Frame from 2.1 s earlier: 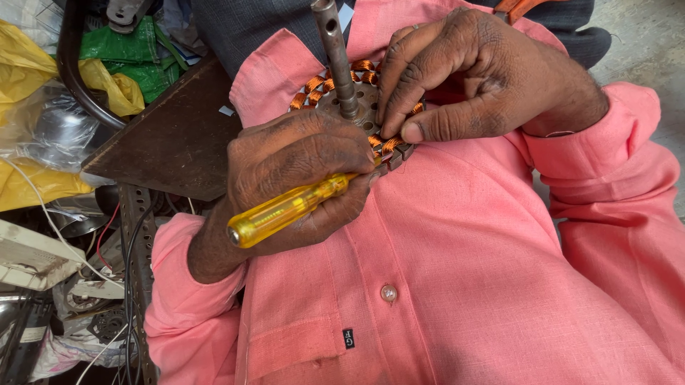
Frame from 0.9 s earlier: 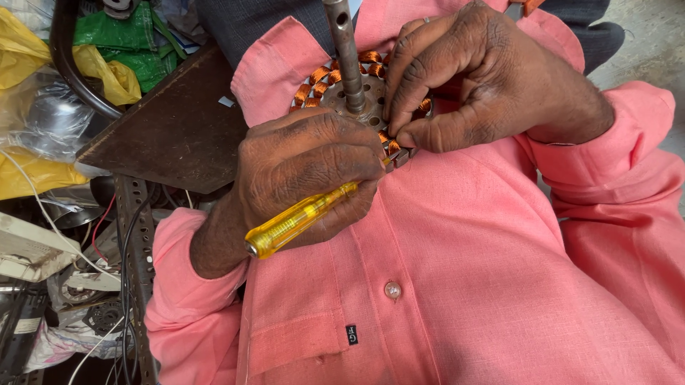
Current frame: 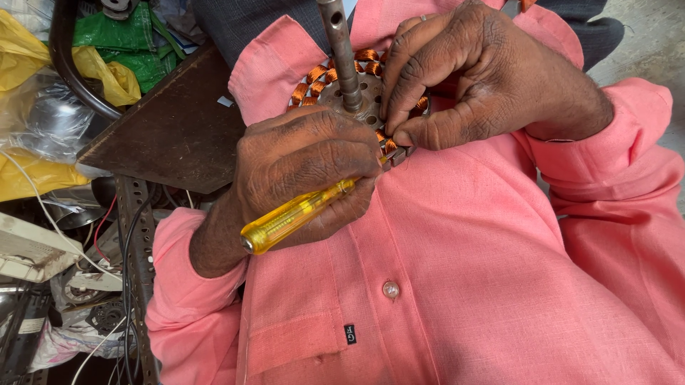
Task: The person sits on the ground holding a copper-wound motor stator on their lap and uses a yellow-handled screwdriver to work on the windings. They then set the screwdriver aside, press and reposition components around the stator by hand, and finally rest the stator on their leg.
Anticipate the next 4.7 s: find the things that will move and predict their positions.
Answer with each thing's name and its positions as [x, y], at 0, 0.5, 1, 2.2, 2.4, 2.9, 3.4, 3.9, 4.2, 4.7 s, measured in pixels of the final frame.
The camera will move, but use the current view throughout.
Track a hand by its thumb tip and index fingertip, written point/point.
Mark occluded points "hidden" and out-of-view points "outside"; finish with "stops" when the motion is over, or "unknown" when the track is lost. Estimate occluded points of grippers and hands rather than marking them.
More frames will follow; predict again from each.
copper-wound motor stator with shaft: [358, 104] [357, 104] [357, 105] [354, 105] [353, 104] [352, 113] [350, 113] [341, 104] [328, 92] [329, 95]
yellow-handled screwdriver: [306, 210] [299, 183] [288, 144] [290, 135] [290, 134] [274, 139] [254, 139] [298, 201] [309, 205] [293, 199]
left hand: [383, 174]/[372, 164] [380, 169]/[370, 152] [369, 161]/[357, 145] [371, 162]/[352, 144] [372, 165]/[354, 145] [353, 171]/[341, 158] [338, 174]/[322, 159] [355, 183]/[341, 174] [358, 193]/[344, 180] [353, 175]/[329, 162]
right hand: [409, 141]/[394, 131] [409, 142]/[392, 130] [404, 143]/[392, 129] [432, 152]/[381, 147] [418, 148]/[382, 144] [396, 171]/[364, 157] [415, 150]/[402, 110] [394, 162]/[379, 126] [382, 158]/[368, 117] [384, 158]/[369, 117]

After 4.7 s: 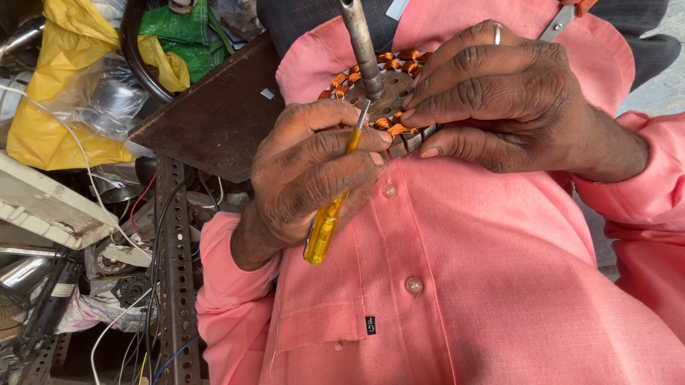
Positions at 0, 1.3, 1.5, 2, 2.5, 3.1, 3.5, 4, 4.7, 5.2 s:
copper-wound motor stator with shaft: [379, 96] [377, 105] [376, 103] [374, 100] [372, 99] [370, 94] [373, 63] [375, 61] [372, 72] [373, 58]
yellow-handled screwdriver: [335, 190] [384, 164] [380, 180] [374, 169] [355, 190] [357, 185] [330, 177] [372, 154] [376, 162] [358, 168]
left hand: [392, 174]/[374, 158] [399, 172]/[410, 154] [402, 181]/[412, 146] [394, 161]/[396, 158] [377, 170]/[379, 159] [383, 156]/[375, 153] [378, 133]/[339, 135] [392, 115]/[386, 122] [402, 124]/[383, 132] [393, 138]/[366, 144]
right hand: [424, 160]/[415, 120] [404, 164]/[399, 124] [404, 164]/[397, 122] [400, 160]/[393, 115] [397, 151]/[390, 104] [404, 112]/[399, 72] [401, 87]/[400, 40] [403, 91]/[404, 34] [403, 100]/[394, 49] [407, 84]/[405, 29]

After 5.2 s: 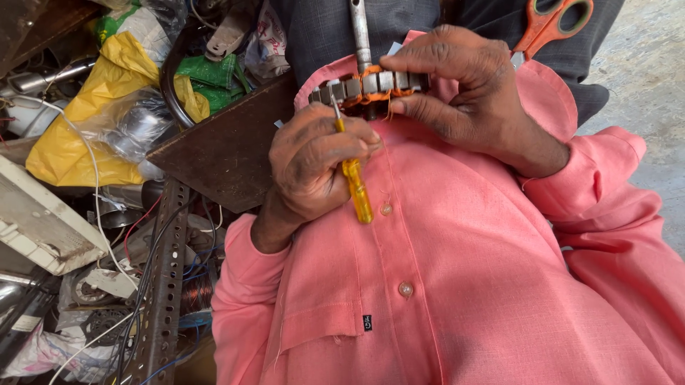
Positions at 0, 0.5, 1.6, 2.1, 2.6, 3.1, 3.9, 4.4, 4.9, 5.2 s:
copper-wound motor stator with shaft: [367, 86] [375, 80] [368, 71] [365, 75] [369, 84] [373, 77] [361, 125] [363, 127] [365, 130] [369, 129]
yellow-handled screwdriver: [351, 168] [361, 161] [338, 126] [365, 127] [374, 113] [339, 160] [281, 191] [285, 192] [284, 189] [302, 187]
left hand: [381, 147]/[359, 143] [382, 134]/[372, 130] [360, 100]/[346, 98] [380, 114]/[382, 118] [386, 121]/[385, 117] [372, 126]/[360, 109] [340, 167]/[330, 162] [345, 172]/[336, 163] [347, 167]/[336, 160] [357, 161]/[346, 153]
right hand: [394, 109]/[393, 64] [391, 111]/[401, 58] [402, 83]/[412, 69] [401, 86]/[415, 75] [387, 106]/[397, 89] [392, 96]/[377, 56] [389, 177]/[377, 134] [391, 179]/[381, 139] [393, 181]/[383, 141] [396, 177]/[386, 141]

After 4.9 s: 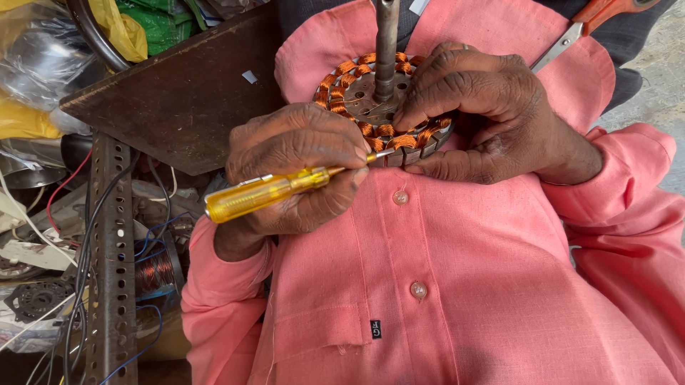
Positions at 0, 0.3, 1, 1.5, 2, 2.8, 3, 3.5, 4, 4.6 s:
copper-wound motor stator with shaft: [384, 105] [389, 105] [405, 95] [416, 54] [414, 52] [411, 44] [413, 14] [397, 6] [391, 19] [402, 32]
yellow-handled screwdriver: [286, 187] [308, 183] [286, 117] [317, 58] [380, 165] [378, 164] [325, 117] hidden hidden hidden
left hand: [369, 160]/[357, 152] [380, 152]/[369, 142] [371, 109]/[359, 94] [421, 83]/[395, 67] [393, 126]/[418, 101] [402, 100]/[401, 103] [382, 62]/[371, 62] unknown
right hand: [412, 171]/[408, 123] [416, 167]/[412, 124] [441, 146]/[440, 90] [427, 90]/[425, 36] [409, 85]/[405, 46] [423, 56]/[418, 12] [420, 36]/outside outside [398, 2]/outside [415, 19]/outside

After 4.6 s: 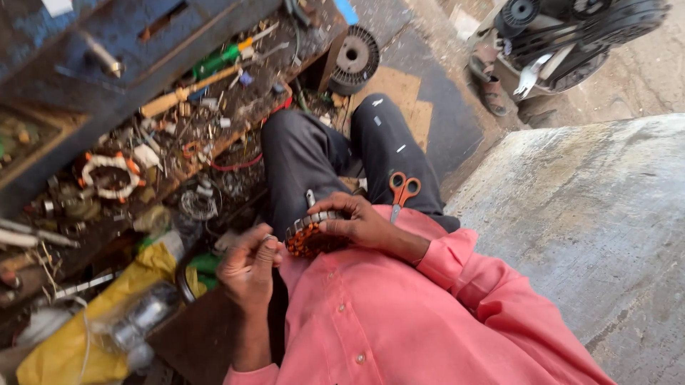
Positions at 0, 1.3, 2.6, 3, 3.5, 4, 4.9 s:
small white insulation paper piece: [257, 286] [257, 286] [257, 286] [257, 286] [257, 286] [257, 286] [291, 227]
left hand: [273, 240]/[262, 225] [309, 214]/[305, 207] [296, 215]/[280, 229] [248, 288]/[253, 279] [187, 209]/[185, 200] unknown
right hand: [323, 227]/[312, 214] [324, 218]/[322, 204] [315, 202]/[317, 196] [309, 212]/[310, 207] [309, 203]/[311, 199] [315, 195]/[317, 194] [318, 200]/[312, 193]

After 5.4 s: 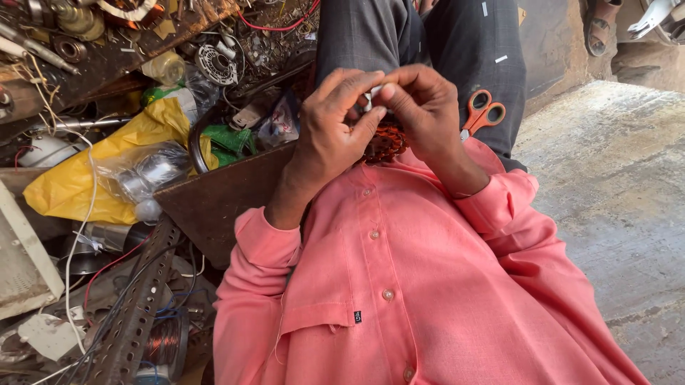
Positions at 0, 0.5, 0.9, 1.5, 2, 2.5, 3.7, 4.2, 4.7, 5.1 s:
small white insulation paper piece: [376, 91] [378, 94] [378, 101] [372, 101] [375, 103] [376, 102] [355, 69] [348, 138] [364, 136] [366, 136]
left hand: [375, 103]/[375, 69] [374, 92]/[373, 81] [372, 100]/[373, 95] [373, 99]/[359, 69] [373, 98]/[357, 67] [370, 102]/[359, 73] [356, 73]/[348, 51] [340, 140]/[339, 136] [362, 151]/[363, 144] [360, 151]/[364, 146]
right hand: [386, 90]/[384, 84] [385, 97]/[387, 83] [385, 99]/[390, 93] [384, 105]/[383, 95] [380, 108]/[380, 96] [380, 102]/[381, 96] [371, 96]/[366, 72] [387, 147]/[376, 116] [381, 149]/[372, 122] [377, 152]/[370, 127]

